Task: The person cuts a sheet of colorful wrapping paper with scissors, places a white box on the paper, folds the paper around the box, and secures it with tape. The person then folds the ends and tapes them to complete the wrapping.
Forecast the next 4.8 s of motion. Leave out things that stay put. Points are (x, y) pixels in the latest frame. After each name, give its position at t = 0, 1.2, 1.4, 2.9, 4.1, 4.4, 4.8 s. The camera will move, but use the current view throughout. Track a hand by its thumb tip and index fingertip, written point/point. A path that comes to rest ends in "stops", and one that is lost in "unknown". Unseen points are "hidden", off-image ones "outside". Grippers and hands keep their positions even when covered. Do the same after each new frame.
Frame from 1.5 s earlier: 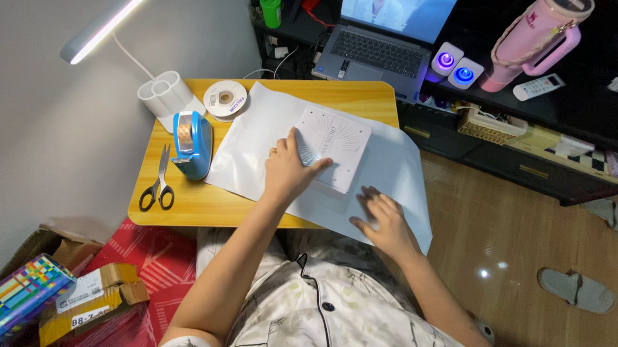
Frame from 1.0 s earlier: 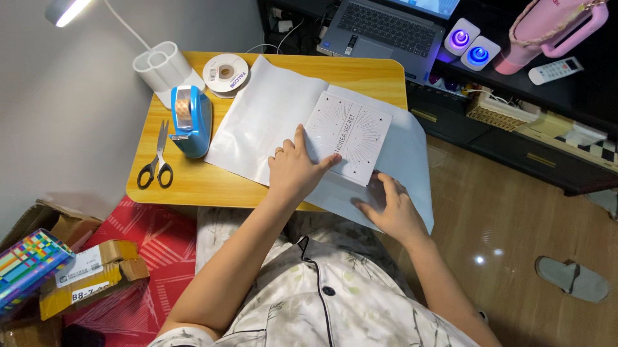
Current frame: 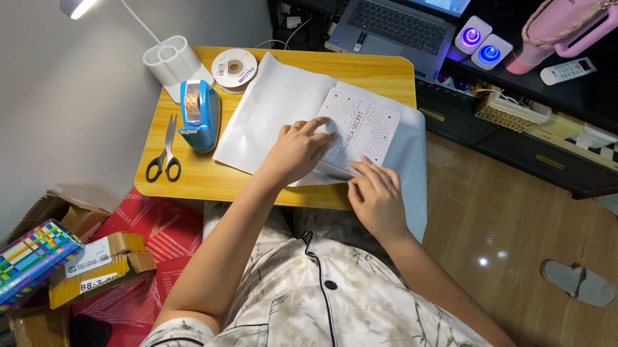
white printed box: (360, 131) (341, 145) (336, 140) (310, 121) (341, 134) (327, 135) (329, 135)
colorful plaid wrapping paper sheet: (319, 140) (324, 169) (321, 166) (323, 142) (344, 159) stops
left hand: (324, 148)/(334, 137) (250, 150)/(221, 133) (250, 135)/(222, 110) (290, 142)/(282, 150) (342, 160)/(316, 124) (334, 165)/(283, 119) (337, 157)/(303, 119)
right hand: (351, 183)/(355, 184) (371, 168)/(386, 119) (364, 166)/(385, 121) (335, 131)/(338, 121) (348, 118)/(350, 111) (346, 127)/(352, 114) (347, 128)/(351, 122)

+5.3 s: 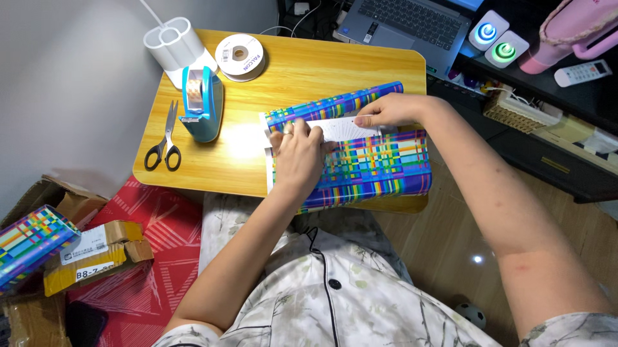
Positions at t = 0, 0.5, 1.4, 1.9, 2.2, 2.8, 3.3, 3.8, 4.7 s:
white printed box: (340, 130) (328, 121) (327, 128) (327, 130) (323, 128) (321, 126) (328, 125) stops
colorful plaid wrapping paper sheet: (348, 157) (333, 147) (321, 154) (329, 154) (326, 153) (324, 151) (325, 152) (324, 153) (329, 150)
left hand: (334, 145)/(318, 139) (316, 132)/(304, 120) (309, 135)/(302, 121) (288, 135)/(231, 105) (285, 157)/(273, 147) (274, 153)/(250, 130) (317, 136)/(307, 130) (318, 134)/(314, 105) (315, 142)/(312, 115)
right hand: (356, 124)/(357, 119) (342, 116)/(346, 116) (377, 163)/(391, 163) (361, 149)/(374, 131) (360, 147)/(373, 142) (361, 145)/(374, 142) (358, 143)/(370, 138) (357, 147)/(371, 139) (345, 105)/(354, 88)

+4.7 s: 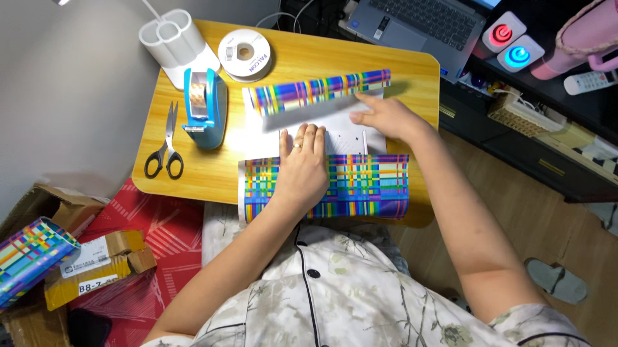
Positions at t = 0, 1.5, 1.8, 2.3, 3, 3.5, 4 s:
white printed box: (336, 143) (334, 145) (332, 145) (328, 143) (327, 149) (323, 146) (322, 147)
left hand: (319, 157)/(318, 129) (322, 155)/(318, 150) (327, 154)/(317, 147) (313, 158)/(311, 129) (312, 164)/(310, 134) (305, 161)/(307, 131) (305, 158)/(306, 131)
right hand: (352, 117)/(361, 98) (366, 152)/(368, 152) (337, 193)/(342, 168) (332, 182)/(343, 155) (317, 137)/(325, 131) (324, 170)/(330, 127) (340, 165)/(336, 129)

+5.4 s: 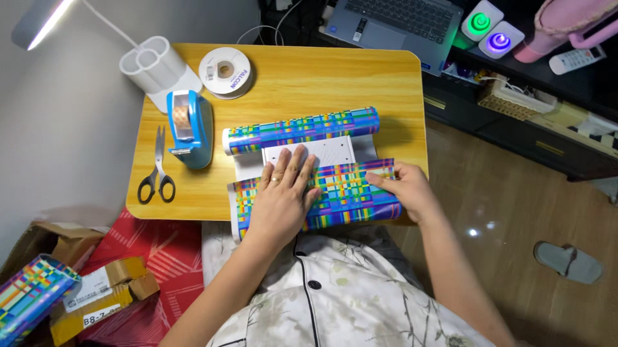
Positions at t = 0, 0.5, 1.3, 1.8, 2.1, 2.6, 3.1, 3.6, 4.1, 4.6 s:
white printed box: (321, 153) (316, 150) (316, 156) (311, 156) (313, 156) (305, 157) (307, 157) (309, 158) (310, 156) (311, 153)
left hand: (318, 191)/(311, 156) (317, 187)/(308, 152) (324, 194)/(296, 142) (324, 195)/(297, 142) (315, 190)/(294, 140) (291, 183)/(284, 139) (170, 116)/(168, 118) (184, 128)/(189, 137) (189, 145)/(194, 143) (194, 148)/(194, 155)
right hand: (369, 176)/(368, 171) (369, 174)/(365, 169) (324, 134)/(337, 141) (318, 152)/(324, 134) (326, 181)/(319, 138) (330, 177)/(322, 136) (335, 176)/(327, 137) stops

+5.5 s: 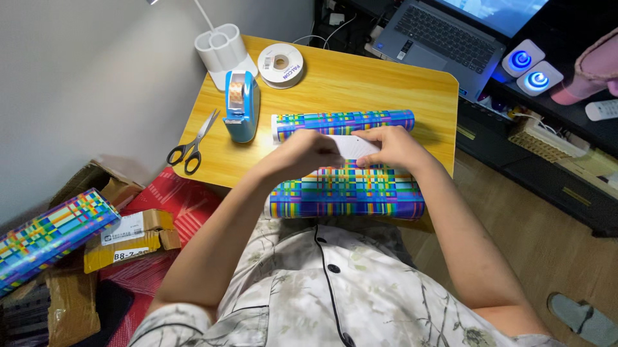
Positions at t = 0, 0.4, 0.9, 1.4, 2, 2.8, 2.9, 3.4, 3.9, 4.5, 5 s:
white printed box: (351, 147) (361, 148) (363, 151) (349, 149) (350, 150) (344, 146) (343, 145) (340, 142) (348, 146) stops
left hand: (336, 164)/(331, 162) (347, 161)/(340, 154) (346, 163)/(345, 149) (333, 170)/(316, 144) (333, 169)/(321, 149) (353, 195)/(339, 156) (344, 187)/(322, 152) (343, 183)/(310, 147) (207, 123)/(201, 121) (245, 106)/(242, 114) (241, 109)/(236, 108)
right hand: (360, 168)/(354, 133) (361, 170)/(352, 136) (359, 171)/(349, 139) (358, 171)/(350, 135) (359, 172)/(352, 135) (354, 185)/(363, 155) (354, 185)/(368, 155) (355, 183)/(377, 151) (359, 152)/(363, 126) (258, 133)/(245, 62) (259, 132)/(246, 60)

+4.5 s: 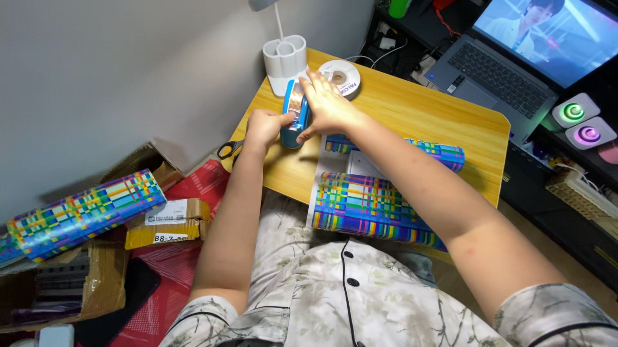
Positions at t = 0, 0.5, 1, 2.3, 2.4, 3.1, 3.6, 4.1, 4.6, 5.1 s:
piece of clear tape: hidden hidden (287, 130) (359, 179) (358, 179) (351, 186) (351, 185) hidden hidden hidden
left hand: (293, 115)/(288, 122) (288, 118)/(283, 115) (285, 134)/(280, 137) (362, 173)/(369, 151) (364, 176)/(371, 148) (351, 183)/(335, 125) (354, 177)/(341, 117) (286, 122)/(276, 117) (286, 116)/(285, 123) (278, 130)/(279, 131)
right hand: (301, 143)/(303, 75) (303, 142)/(303, 73) (303, 144)/(302, 75) (361, 219)/(357, 196) (361, 218)/(357, 196) (361, 220)/(356, 196) (361, 220)/(356, 197) (356, 207)/(359, 188) (290, 139)/(297, 126) (289, 135)/(298, 130)

